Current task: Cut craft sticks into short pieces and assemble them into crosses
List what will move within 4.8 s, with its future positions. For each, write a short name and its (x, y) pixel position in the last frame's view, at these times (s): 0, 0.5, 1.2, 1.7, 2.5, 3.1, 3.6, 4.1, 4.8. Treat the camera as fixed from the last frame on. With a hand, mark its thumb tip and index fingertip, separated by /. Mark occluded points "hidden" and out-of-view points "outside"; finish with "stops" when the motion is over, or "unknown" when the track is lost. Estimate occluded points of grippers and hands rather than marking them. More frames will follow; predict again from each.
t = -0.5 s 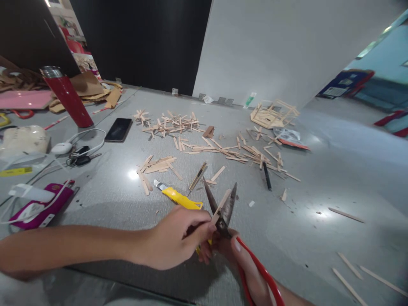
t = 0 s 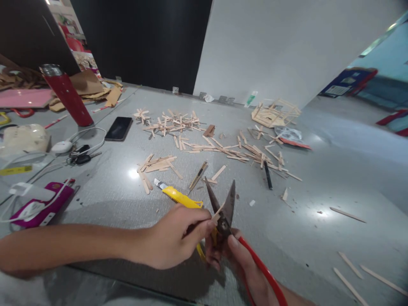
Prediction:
red and yellow handled scissors: (226, 232) (225, 230) (239, 202) (227, 198) (225, 194) stops
wooden craft stick: (217, 214) (216, 213) (197, 171) (208, 196) (210, 217) stops
left hand: (219, 222)/(210, 253) (214, 218)/(198, 238) (194, 185)/(183, 205) (202, 204)/(190, 219) (203, 225)/(194, 238) stops
right hand: (226, 232)/(210, 250) (225, 231)/(211, 252) (225, 201)/(234, 209) (234, 203)/(229, 194) (214, 213)/(210, 211) (214, 216)/(209, 216) (214, 217)/(208, 218) (222, 210)/(213, 210) (218, 213)/(216, 220)

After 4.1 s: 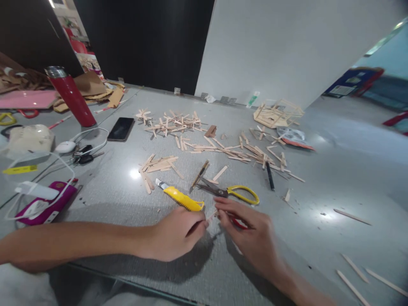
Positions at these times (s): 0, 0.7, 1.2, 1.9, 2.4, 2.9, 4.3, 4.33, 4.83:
red and yellow handled scissors: (227, 195) (227, 195) (227, 195) (227, 195) (227, 195) (227, 195) (222, 207) (221, 207) (247, 208)
wooden craft stick: (212, 217) (211, 218) (211, 217) (211, 219) (214, 204) (213, 212) (197, 179) (198, 178) (239, 177)
left hand: (205, 223)/(197, 238) (206, 226)/(195, 240) (205, 223)/(196, 238) (206, 224)/(196, 238) (205, 213)/(194, 229) (205, 218)/(196, 234) (209, 194)/(197, 161) (209, 194)/(197, 159) (253, 196)/(233, 148)
right hand: (223, 211)/(215, 210) (219, 214)/(217, 220) (224, 212)/(217, 213) (221, 217)/(214, 217) (238, 194)/(234, 194) (220, 211)/(217, 201) (231, 219)/(206, 218) (230, 219)/(203, 221) (254, 223)/(225, 224)

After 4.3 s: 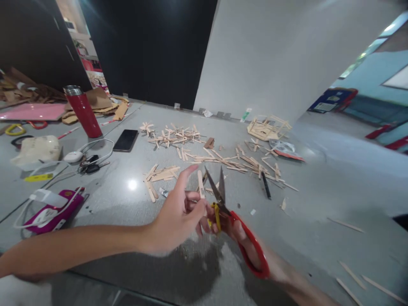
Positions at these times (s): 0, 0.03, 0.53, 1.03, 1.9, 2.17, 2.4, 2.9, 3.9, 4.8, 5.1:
red and yellow handled scissors: (225, 212) (224, 212) (247, 212) (245, 221) (246, 222) (246, 223) (246, 223) (246, 219) (249, 226) (249, 227) (247, 229)
wooden craft stick: (201, 187) (202, 186) (238, 185) (234, 209) (238, 212) (238, 212) (238, 213) (232, 207) (242, 214) stops
left hand: (212, 200)/(200, 171) (213, 200)/(200, 168) (251, 200)/(232, 159) (253, 213)/(233, 178) (251, 206)/(245, 194) (251, 202)/(247, 193) (251, 200)/(247, 192) (248, 201)/(246, 186) (252, 213)/(240, 202) (244, 217)/(246, 191) (248, 218)/(252, 194)
right hand: (233, 222)/(210, 224) (233, 222)/(207, 227) (254, 225)/(228, 229) (248, 233)/(223, 230) (260, 247)/(215, 235) (260, 249)/(213, 230) (255, 250)/(214, 234) (264, 245)/(217, 233) (274, 256)/(220, 247) (252, 250)/(216, 231) (249, 258)/(220, 234)

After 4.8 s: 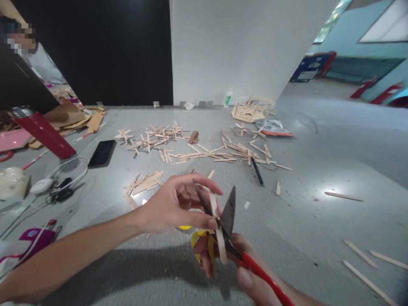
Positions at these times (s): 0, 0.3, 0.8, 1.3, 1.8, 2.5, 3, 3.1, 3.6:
wooden craft stick: (218, 228) (217, 231) (218, 229) (219, 231) (220, 233) (210, 219) (207, 225) (210, 231) (213, 230)
left hand: (219, 232)/(220, 197) (223, 234)/(227, 200) (223, 231)/(225, 198) (222, 233)/(223, 200) (225, 239)/(220, 203) (216, 214)/(222, 188) (218, 223)/(224, 193) (220, 229)/(229, 201) (223, 233)/(226, 199)
right hand: (233, 275)/(197, 248) (232, 284)/(202, 252) (233, 281)/(203, 260) (218, 241)/(204, 260) (217, 249)/(199, 261) (226, 264)/(199, 268) (234, 277)/(207, 268) (239, 282)/(206, 261) (231, 266)/(199, 252)

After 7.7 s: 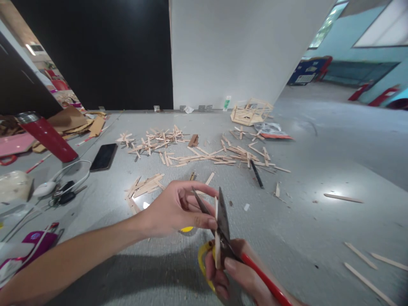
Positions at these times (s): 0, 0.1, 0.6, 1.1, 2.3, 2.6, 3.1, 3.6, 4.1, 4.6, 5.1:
red and yellow handled scissors: (225, 245) (226, 241) (221, 234) (221, 235) (233, 209) (256, 216) (238, 219) (236, 217) (248, 213) (236, 227) (227, 236)
wooden craft stick: (217, 232) (219, 225) (216, 215) (216, 215) (199, 182) (217, 210) (218, 218) (212, 207) (214, 213) (202, 182) (197, 178)
left hand: (223, 229)/(218, 200) (226, 228)/(217, 196) (219, 223)/(212, 250) (220, 222)/(209, 248) (203, 192)/(199, 211) (220, 224)/(210, 246) (216, 235)/(202, 250) (211, 219)/(206, 236) (213, 216)/(215, 222) (204, 191)/(201, 190) (193, 184)/(199, 178)
right hand: (220, 255)/(209, 276) (221, 250)/(208, 263) (224, 246)/(205, 259) (230, 242)/(209, 266) (217, 207)/(220, 226) (219, 213)/(223, 215) (213, 218)/(215, 226) (219, 214)/(223, 238) (227, 213)/(224, 231) (236, 233)/(221, 254) (224, 238)/(222, 258)

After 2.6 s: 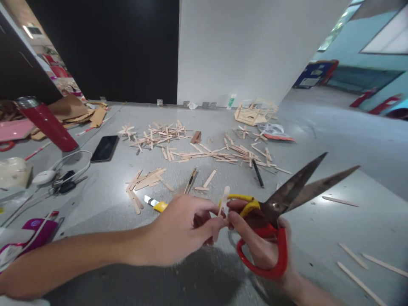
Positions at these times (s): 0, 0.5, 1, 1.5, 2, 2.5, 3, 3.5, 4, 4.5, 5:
red and yellow handled scissors: (270, 212) (250, 215) (249, 212) (261, 209) (248, 223) (237, 231) (230, 231) (228, 233) (234, 210) (234, 203) (227, 191)
wooden craft stick: (222, 206) (222, 213) (217, 202) (219, 208) (209, 177) (205, 173) (209, 175) (209, 178) (170, 144) (105, 149) (84, 151)
left hand: (226, 220)/(214, 240) (219, 230)/(206, 244) (215, 214)/(210, 230) (217, 212)/(219, 217) (211, 186)/(207, 185) (200, 179)/(208, 173) (212, 179)/(199, 189) (217, 187)/(202, 202) (180, 149)/(175, 154) (117, 153)/(116, 160) (97, 148)/(96, 160)
right hand: (224, 209)/(227, 211) (217, 213)/(218, 222) (225, 210)/(226, 233) (232, 209)/(227, 227) (241, 229)/(224, 249) (229, 234)/(223, 253) (217, 232)/(236, 259) (211, 235)/(226, 254) (235, 210)/(238, 217) (244, 202)/(243, 208) (168, 186)/(150, 182)

